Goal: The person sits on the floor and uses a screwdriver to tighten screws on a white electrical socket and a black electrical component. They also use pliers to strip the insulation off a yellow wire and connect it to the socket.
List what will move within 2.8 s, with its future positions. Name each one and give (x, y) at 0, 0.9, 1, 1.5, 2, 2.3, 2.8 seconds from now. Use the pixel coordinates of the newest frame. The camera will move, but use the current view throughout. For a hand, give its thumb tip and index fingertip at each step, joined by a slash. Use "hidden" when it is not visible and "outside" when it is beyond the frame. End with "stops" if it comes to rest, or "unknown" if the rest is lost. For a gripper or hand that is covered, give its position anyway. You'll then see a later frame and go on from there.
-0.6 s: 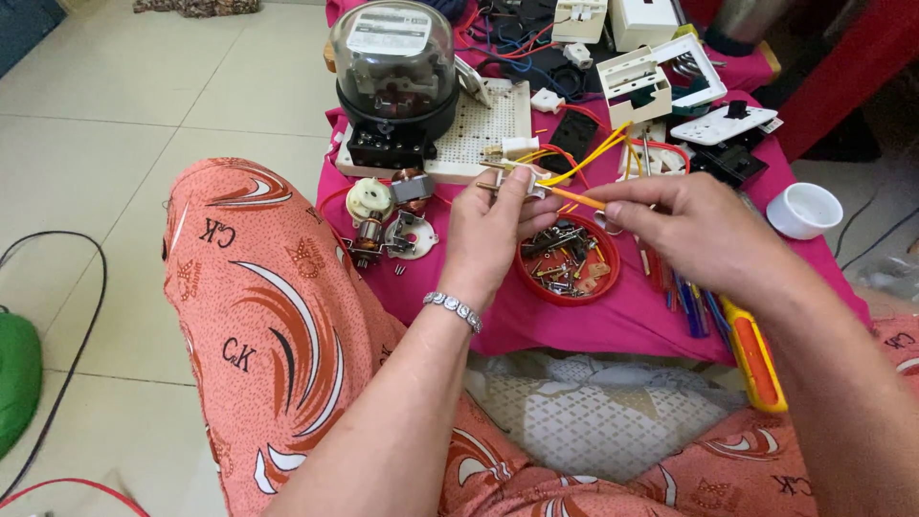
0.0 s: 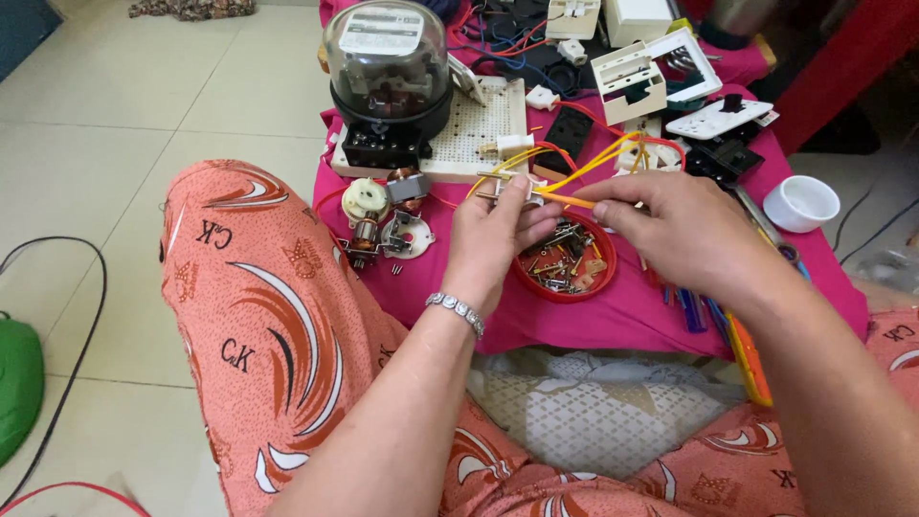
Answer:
orange screwdriver: (572, 201) (588, 185) (581, 185) (627, 169) (623, 211) (615, 217) (586, 225)
small white electrical socket piece: (523, 188) (555, 192) (549, 193) (507, 186) (503, 188) (511, 194) (512, 194)
yellow wire: (582, 167) (487, 174) (486, 172) (537, 141) (522, 144) stops
left hand: (520, 183)/(531, 185) (556, 195)/(573, 197) (547, 194)/(568, 196) (495, 184)/(509, 186) (479, 189)/(479, 181) (490, 194)/(493, 185) (489, 194)/(492, 185)
right hand: (610, 213)/(589, 204) (565, 212)/(581, 205) (559, 211)/(575, 206) (613, 200)/(613, 202) (618, 235)/(624, 235) (612, 240)/(616, 233) (591, 250)/(596, 241)

